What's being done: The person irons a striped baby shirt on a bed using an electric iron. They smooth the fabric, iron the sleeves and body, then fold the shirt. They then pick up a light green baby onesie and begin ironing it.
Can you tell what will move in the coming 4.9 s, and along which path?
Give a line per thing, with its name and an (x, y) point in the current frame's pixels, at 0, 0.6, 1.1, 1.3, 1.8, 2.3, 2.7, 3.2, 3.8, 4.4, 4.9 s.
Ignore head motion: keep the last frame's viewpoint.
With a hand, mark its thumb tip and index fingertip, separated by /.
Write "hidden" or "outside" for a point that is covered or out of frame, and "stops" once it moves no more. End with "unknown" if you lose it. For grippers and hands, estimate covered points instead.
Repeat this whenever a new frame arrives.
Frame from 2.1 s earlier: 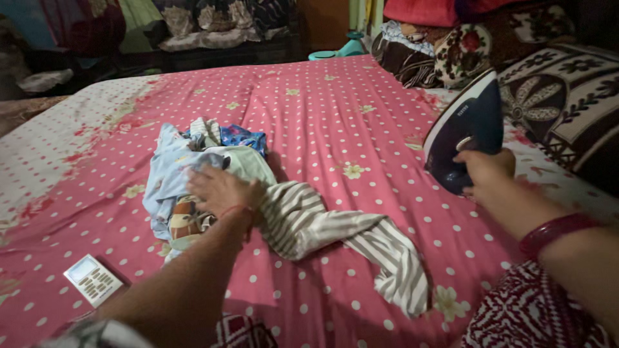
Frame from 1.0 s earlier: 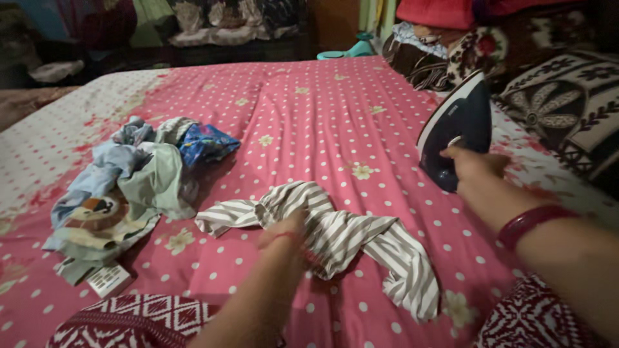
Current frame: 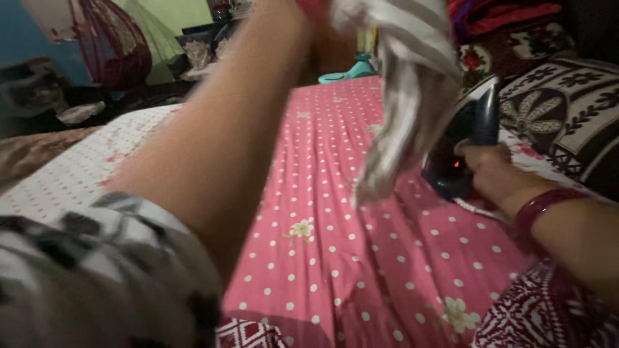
grey and white striped baby pants: (411, 77) (301, 218) (301, 221) (303, 221) (301, 217) (301, 219) (304, 217) (301, 228) (301, 242) (311, 254) (308, 248)
dark blue electric iron: (469, 137) (462, 136) (447, 146) (447, 146) (442, 153) stops
left hand: outside (248, 241)/(247, 256) (245, 239)/(255, 247) (251, 243)/(254, 249) (244, 247)/(244, 252) (247, 241)/(248, 249) (253, 239)/(253, 246) (226, 280)/(220, 273) (230, 262)/(214, 275) (224, 253)/(220, 260) (224, 251)/(216, 259)
right hand: (452, 157)/(459, 150) (464, 156)/(492, 149) (459, 164)/(481, 163) (455, 164)/(476, 164) (442, 173)/(473, 172) (437, 187)/(499, 190) (404, 217)/(408, 220) (413, 183)/(428, 185) (420, 245)/(427, 262) (442, 228)/(440, 236) (446, 230)/(446, 229)

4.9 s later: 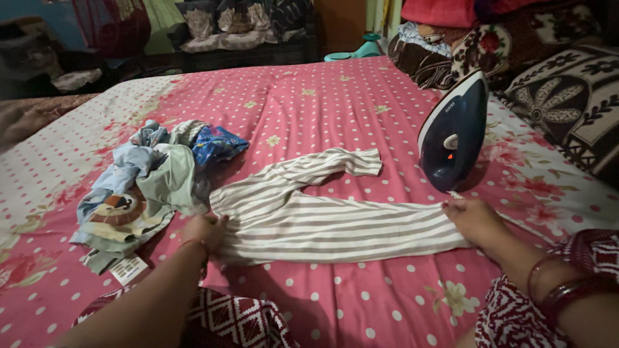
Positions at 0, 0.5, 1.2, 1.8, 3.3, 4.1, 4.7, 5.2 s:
grey and white striped baby pants: (311, 217) (321, 217) (322, 209) (319, 210) (306, 203) (305, 211) (311, 202) (311, 203)
left hand: (226, 218)/(218, 225) (300, 210)/(317, 199) (296, 180)/(295, 181) (250, 196)/(234, 190) (235, 223)/(225, 232) (248, 192)/(236, 171) (312, 172)/(292, 145) (289, 149)/(284, 140)
right hand: (446, 208)/(446, 208) (433, 187)/(431, 204) (423, 186)/(425, 190) (429, 188)/(424, 195) (420, 182)/(429, 194) (401, 186)/(409, 167) (341, 216)/(331, 208) (336, 221)/(342, 186)

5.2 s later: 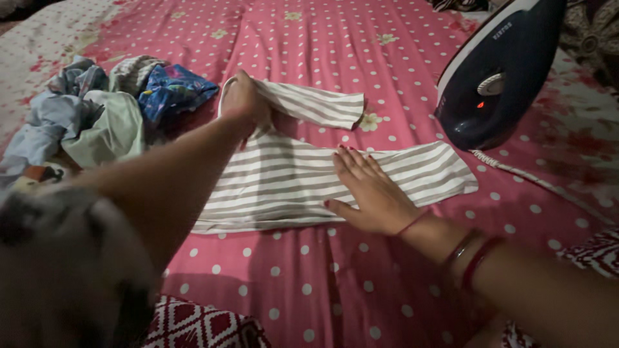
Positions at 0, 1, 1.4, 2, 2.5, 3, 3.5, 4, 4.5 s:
grey and white striped baby pants: (295, 174) (287, 170) (301, 173) (268, 171) (255, 167) (257, 151) (256, 154) (268, 172) (259, 160)
dark blue electric iron: (498, 72) (498, 72) (498, 72) (375, 157) (307, 186) (273, 200) (293, 195) (343, 184) (290, 203)
left hand: (262, 101)/(254, 88) (337, 219)/(311, 153) (315, 190)/(298, 181) (327, 239)/(315, 228) (200, 183)/(196, 205) (204, 184)/(197, 173) (195, 190)/(193, 159) (175, 149)/(168, 157) (166, 140)/(158, 153)
right hand: (328, 203)/(335, 155) (367, 179)/(379, 147) (466, 135)/(509, 137) (347, 149)/(369, 115) (290, 193)/(309, 159) (253, 207)/(274, 167) (272, 201)/(294, 162) (323, 183)/(348, 161) (273, 211)/(297, 180)

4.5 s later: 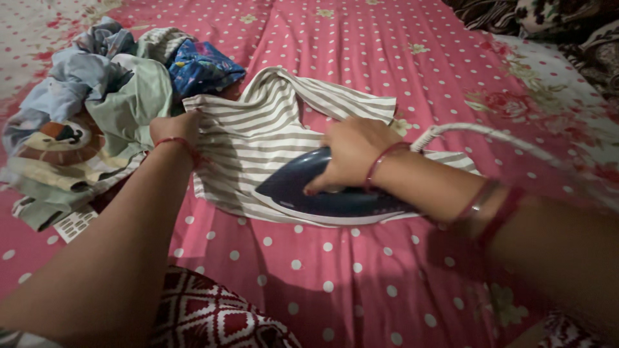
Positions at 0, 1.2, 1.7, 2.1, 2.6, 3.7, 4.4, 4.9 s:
grey and white striped baby pants: (285, 147) (283, 168) (280, 159) (302, 162) (311, 163) (299, 171) (313, 158) (318, 165)
dark blue electric iron: (336, 189) (381, 175) (387, 184) (443, 175) (433, 188) (402, 167) (434, 189) (539, 135)
left hand: (199, 113)/(187, 125) (257, 149)/(251, 142) (255, 158)/(251, 140) (255, 170)/(253, 148) (258, 176)/(250, 149) (231, 158)/(221, 148) (306, 172)/(287, 148) (326, 189)/(288, 148)
right hand: (312, 195)/(336, 168) (343, 170)/(376, 142) (358, 185)/(387, 154) (414, 175)/(442, 148) (412, 196)/(436, 169) (372, 169)/(395, 144) (399, 191)/(430, 158) (496, 117)/(528, 79)

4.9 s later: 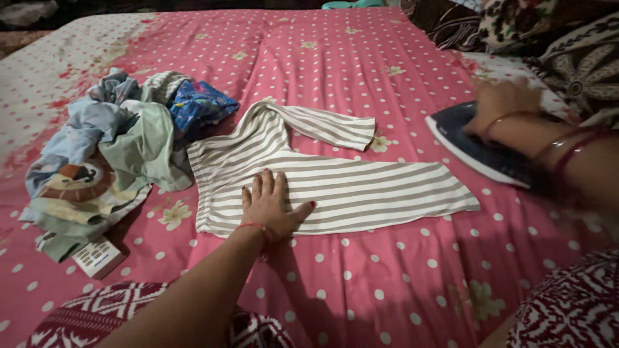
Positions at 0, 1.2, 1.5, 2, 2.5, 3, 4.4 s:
grey and white striped baby pants: (305, 184) (319, 189) (321, 182) (325, 196) (324, 192) (324, 196) (330, 193)
dark blue electric iron: (493, 143) (510, 140) stops
left hand: (313, 204)/(277, 171) (188, 166)/(205, 175) (173, 171)/(176, 172) (199, 180)/(202, 187) (189, 176)/(184, 184) (195, 173)/(196, 176) (297, 226)/(285, 220)
right hand: (459, 130)/(481, 95) (427, 134)/(432, 148) (435, 123)/(432, 125) (435, 169)/(439, 173) (439, 152)/(431, 152) (439, 166)/(432, 169) (429, 171)/(443, 173)

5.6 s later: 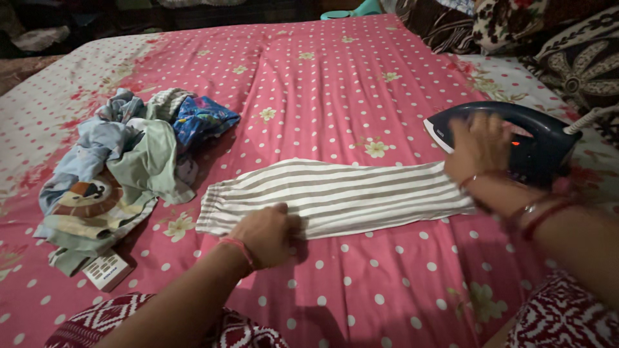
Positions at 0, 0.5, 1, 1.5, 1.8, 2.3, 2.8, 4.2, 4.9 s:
grey and white striped baby pants: (329, 198) (329, 200) (273, 191) (314, 233) (316, 234) (302, 216) (279, 197) (280, 193) (289, 207)
dark blue electric iron: (508, 141) (436, 127) (324, 200) (285, 203) (286, 200) (324, 183) (339, 198) (298, 223) (322, 174)
left hand: (298, 251)/(295, 237) (294, 230)/(281, 235) (229, 195)/(226, 203) (205, 180)/(204, 189) (196, 173)/(197, 186) (204, 181)/(202, 192) (216, 185)/(199, 196) (201, 192)/(190, 198) (205, 188)/(192, 194)
right hand: (460, 150)/(455, 131) (421, 122)/(456, 103) (318, 211)/(334, 178) (265, 212)/(287, 182) (267, 208)/(292, 179) (306, 191)/(325, 160) (330, 210)/(348, 180) (300, 237)/(309, 208) (304, 176)/(329, 152)

